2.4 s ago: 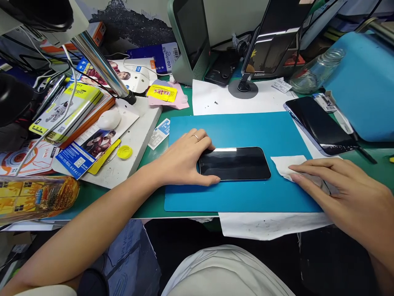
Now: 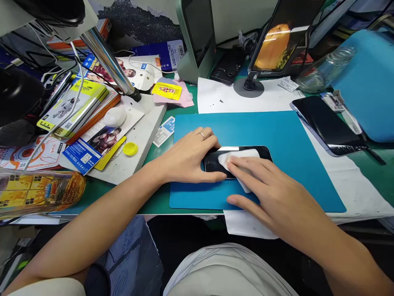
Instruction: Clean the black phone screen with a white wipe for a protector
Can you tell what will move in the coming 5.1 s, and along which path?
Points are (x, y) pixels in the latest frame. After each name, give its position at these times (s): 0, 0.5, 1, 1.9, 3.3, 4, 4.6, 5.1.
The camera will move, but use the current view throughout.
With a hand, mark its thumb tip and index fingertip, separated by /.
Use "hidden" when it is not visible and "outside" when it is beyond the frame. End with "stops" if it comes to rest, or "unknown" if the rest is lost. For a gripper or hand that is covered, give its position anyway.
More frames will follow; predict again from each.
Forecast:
white wipe: (239, 163) (231, 167) (263, 154) (253, 151) (238, 152) (220, 150) (262, 154) (273, 162)
left hand: (227, 173)/(218, 155) (214, 149)/(218, 155) (217, 155)/(218, 154) (208, 137)/(219, 127) (205, 131)/(216, 124) (205, 129)/(215, 124) (210, 134)/(217, 132) (222, 149)/(222, 148)
right hand: (228, 192)/(224, 163) (224, 196)/(216, 172) (253, 182)/(254, 151) (225, 179)/(237, 148) (209, 183)/(226, 145) (197, 187)/(205, 148) (249, 188)/(256, 149) (248, 192)/(259, 154)

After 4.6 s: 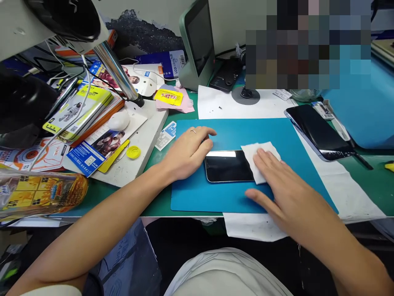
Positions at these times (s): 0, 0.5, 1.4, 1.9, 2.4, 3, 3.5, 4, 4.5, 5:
white wipe: (260, 160) (271, 167) hidden hidden (295, 161) stops
clear glass screen protector: (232, 166) (232, 166) (232, 166) (232, 166) (232, 166) (232, 166) (219, 169) stops
left hand: (211, 139)/(218, 137) (222, 154)/(222, 153) (212, 137)/(217, 148) (213, 140)/(221, 138) (213, 138)/(216, 139) (205, 133)/(214, 138) (204, 133)/(214, 139) (202, 134)/(214, 133) stops

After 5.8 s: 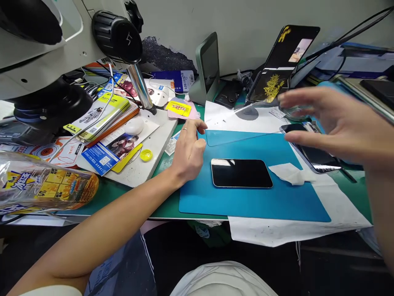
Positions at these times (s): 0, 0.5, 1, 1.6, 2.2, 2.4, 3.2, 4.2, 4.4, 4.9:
white wipe: (291, 173) (291, 173) (262, 175) (260, 176) (266, 169) (264, 167) (266, 181) (256, 166) (234, 173) (252, 169)
clear glass screen protector: (237, 128) (235, 144) (235, 143) (236, 143) (238, 143) stops
left hand: (202, 139)/(206, 131) (216, 155)/(223, 158) (213, 152)/(222, 156) (214, 151)/(222, 155) (215, 151)/(224, 155) (217, 146)/(222, 152) (223, 142)/(223, 153) (222, 139)/(222, 152) stops
right hand: (288, 133)/(283, 101) (297, 180)/(287, 176) (250, 208)/(246, 174) (245, 216)/(249, 173) (254, 202)/(250, 167) (249, 199)/(250, 163) (257, 209)/(251, 180) (228, 195)/(238, 163) (216, 209)/(222, 172) (225, 200)/(236, 165)

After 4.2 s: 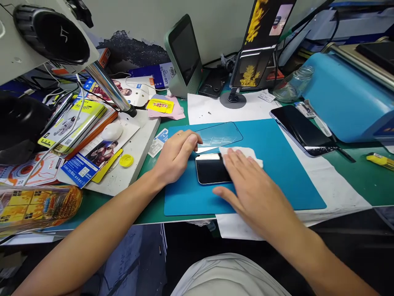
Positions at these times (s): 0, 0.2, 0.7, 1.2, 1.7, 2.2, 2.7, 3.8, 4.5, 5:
white wipe: (240, 157) (218, 168) (236, 161) (207, 175) (241, 158) (246, 167) (204, 158) (241, 171) (240, 170) (241, 175)
right hand: (212, 192)/(222, 156) (197, 209)/(206, 168) (208, 198)/(220, 159) (194, 211)/(195, 176) (233, 180)/(226, 156) (235, 195)/(227, 167) (186, 204)/(189, 161) (255, 175)/(250, 153) (221, 206)/(228, 160) (218, 215)/(229, 163)

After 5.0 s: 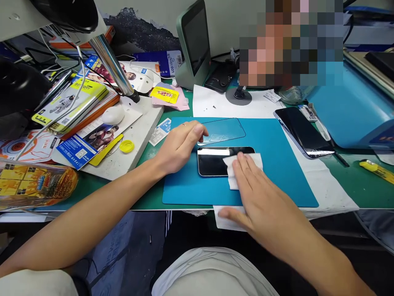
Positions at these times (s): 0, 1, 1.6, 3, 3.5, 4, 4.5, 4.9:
white wipe: (243, 169) (206, 165) (209, 174) (249, 159) (251, 164) (286, 164) (282, 154) (282, 154)
clear glass screen protector: (220, 132) (222, 132) (222, 131) (225, 130) (227, 127) (225, 127) (220, 128) (225, 126)
left hand: (202, 122)/(207, 139) (196, 116)/(204, 135) (196, 118)/(206, 131) (203, 126)/(205, 126) (205, 127)/(207, 129) (205, 124)/(207, 128) (187, 118)/(194, 128) (191, 115)/(199, 118)
right hand: (216, 205)/(231, 157) (180, 206)/(192, 157) (186, 220)/(195, 167) (230, 186)/(241, 148) (229, 191)/(240, 152) (297, 173)/(283, 156) (234, 134)/(231, 114) (235, 135)/(241, 119)

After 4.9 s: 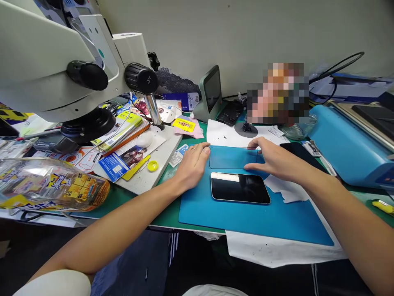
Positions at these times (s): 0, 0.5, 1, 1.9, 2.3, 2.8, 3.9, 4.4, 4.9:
white wipe: (288, 188) (288, 188) (288, 188) (288, 188) (288, 188) (288, 188) (288, 188) (288, 188) (277, 184)
clear glass screen protector: (233, 158) (247, 164) (229, 169) (240, 188) stops
left hand: (207, 147)/(212, 149) (236, 188)/(236, 147) (244, 204)/(238, 158) (227, 206)/(228, 174) (227, 201)/(227, 175) stops
right hand: (243, 166)/(247, 152) (272, 161)/(269, 170) (232, 204)/(232, 167) (260, 204)/(247, 180) (261, 200)/(249, 181) (260, 199)/(249, 180) (259, 202)/(248, 179) (264, 201)/(253, 176) (279, 190)/(276, 188)

